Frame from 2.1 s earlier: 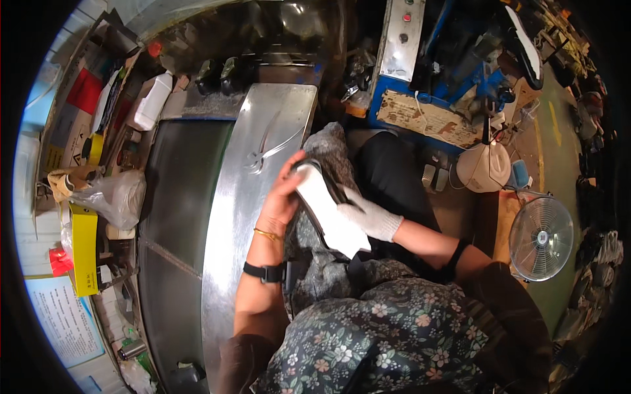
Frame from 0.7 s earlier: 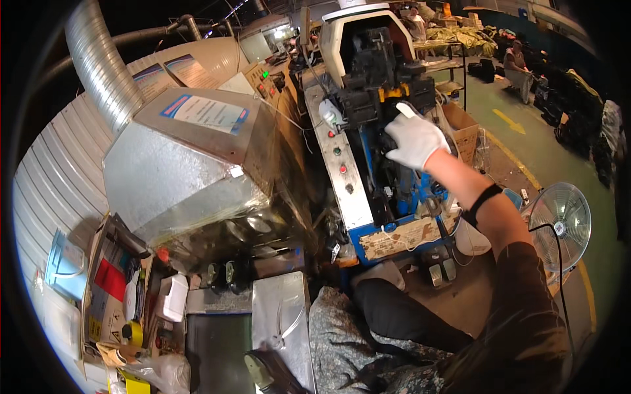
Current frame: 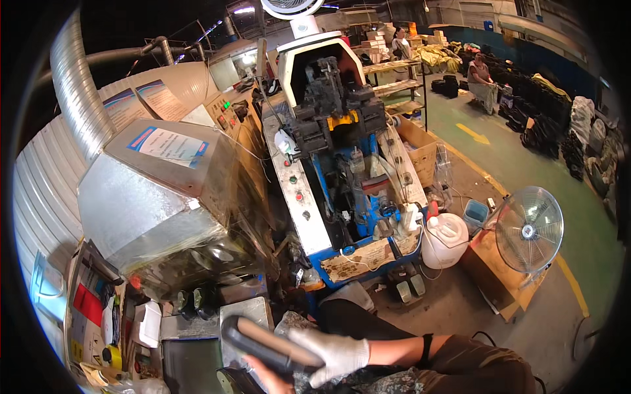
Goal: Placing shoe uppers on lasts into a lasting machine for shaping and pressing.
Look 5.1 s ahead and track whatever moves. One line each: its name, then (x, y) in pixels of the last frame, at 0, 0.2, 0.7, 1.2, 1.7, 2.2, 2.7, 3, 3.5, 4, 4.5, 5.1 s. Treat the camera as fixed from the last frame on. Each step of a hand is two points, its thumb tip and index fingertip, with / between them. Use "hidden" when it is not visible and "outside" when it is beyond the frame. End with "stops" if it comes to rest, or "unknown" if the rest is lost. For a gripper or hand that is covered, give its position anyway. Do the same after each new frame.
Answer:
black shoe upper on a green last with white insole: (238, 382) (238, 382) (237, 393) (240, 386) (324, 233) (351, 142) (357, 140) (365, 141) (355, 145) (355, 147) (347, 136) (346, 128)
black shoe upper on a green last with white insole: (270, 347) (292, 376) (292, 336) (226, 287) stops
left hand: (258, 352)/(264, 341) (295, 375)/(293, 369) outside (239, 390)/(236, 387) (325, 387)/(322, 376) (324, 382)/(323, 375) (321, 382)/(322, 375) (321, 378)/(323, 372) (322, 376)/(323, 371) (317, 375)/(317, 370) (313, 375)/(312, 370) (312, 373)/(314, 369)
right hand: (311, 381)/(293, 331) (302, 355)/(292, 347) (302, 322)/(293, 320) outside/(249, 382) (345, 259)/(336, 221) (361, 163)/(345, 128) (362, 162)/(352, 122) (369, 159)/(359, 124) (356, 169)/(351, 133) (356, 179)/(354, 141) (344, 155)/(346, 127) (341, 148)/(344, 120)

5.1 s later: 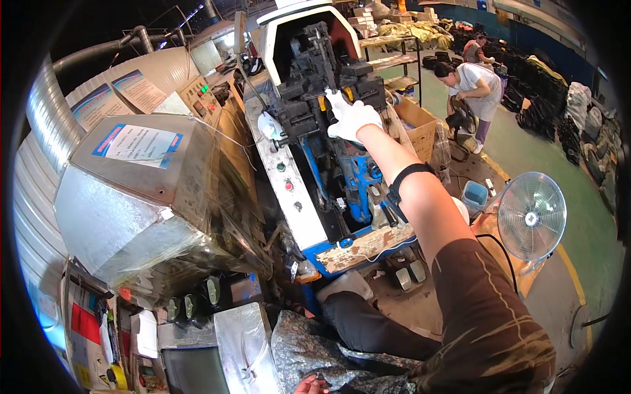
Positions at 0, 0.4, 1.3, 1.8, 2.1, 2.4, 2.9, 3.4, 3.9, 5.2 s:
black shoe upper on a green last with white insole: (341, 108) (341, 109) (340, 103) (339, 103) (344, 112) (350, 121) (355, 133) stops
right hand: (336, 132)/(338, 98) (336, 130)/(343, 108) (333, 124)/(341, 107) (332, 123)/(339, 106) (339, 133)/(348, 112) (346, 149)/(353, 123) (353, 171)/(358, 135) (354, 170)/(356, 131) (354, 169)/(355, 133) (353, 169)/(356, 137)

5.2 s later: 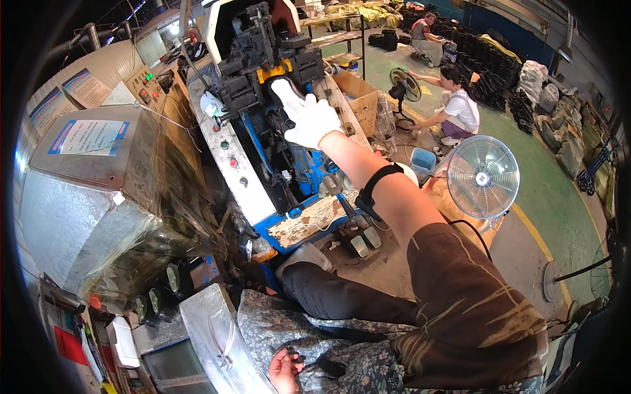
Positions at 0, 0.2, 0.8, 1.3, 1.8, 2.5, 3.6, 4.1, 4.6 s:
right hand: (292, 134)/(294, 103) (292, 134)/(293, 102) (292, 134)/(293, 102) (292, 134)/(293, 103) (293, 134)/(291, 99) (293, 134)/(291, 101) (294, 132)/(281, 85) stops

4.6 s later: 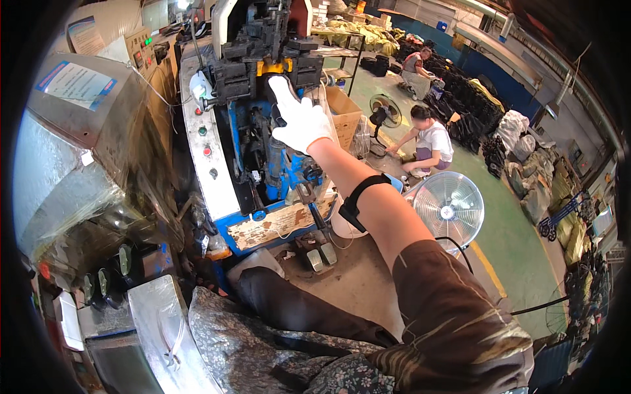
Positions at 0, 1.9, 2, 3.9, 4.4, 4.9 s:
right hand: (281, 131)/(283, 82) (281, 133)/(293, 92) (280, 132)/(293, 95) (279, 133)/(286, 93) (281, 134)/(290, 87) (281, 134)/(289, 87)

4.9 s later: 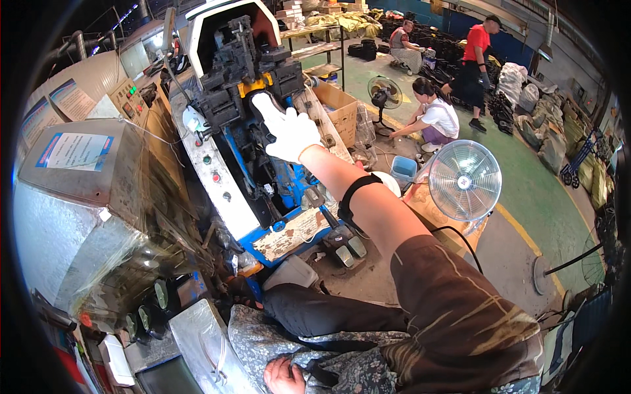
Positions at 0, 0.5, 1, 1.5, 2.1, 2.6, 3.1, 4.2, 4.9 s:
black shoe upper on a green last with white insole: (270, 114) (268, 115) (267, 115) (269, 115) (269, 114) (269, 115) (261, 139) (193, 299) (177, 278)
left hand: (294, 368)/(288, 363) (293, 368)/(287, 363) (294, 366)/(288, 361) (293, 366)/(287, 361) (293, 366)/(286, 361) (292, 367)/(287, 361) (286, 362)/(278, 353) outside outside
right hand: (275, 148)/(270, 102) (274, 149)/(271, 102) (274, 148)/(275, 108) (275, 149)/(273, 102) (275, 148)/(271, 100) (281, 149)/(271, 101) (282, 184)/(266, 134) (193, 310)/(191, 285) (306, 337)/(299, 333)

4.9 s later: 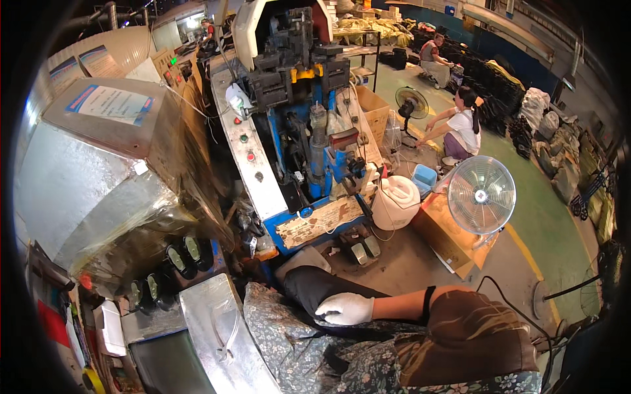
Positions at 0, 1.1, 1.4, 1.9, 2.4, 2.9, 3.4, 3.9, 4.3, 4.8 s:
black shoe upper on a green last with white insole: hidden (275, 362) (300, 353) (289, 349) (295, 359) (300, 346) (285, 351) (267, 358) (305, 271) (336, 94)
left hand: (224, 377)/(211, 376) (245, 369)/(242, 353) (240, 330)/(254, 316) (260, 332)/(237, 319) (264, 343)/(250, 333) (255, 340)/(251, 324) (266, 354)/(265, 358) (230, 362)/(241, 341) (302, 351)/(286, 338) (312, 353)/(306, 347)
right hand: (326, 320)/(318, 316) (247, 339)/(232, 319) (273, 349)/(264, 333) (292, 343)/(282, 330) (292, 335)/(288, 339) (301, 340)/(289, 332) (283, 349)/(279, 325) (263, 356)/(249, 341) (335, 288)/(316, 243) (336, 117)/(332, 84)

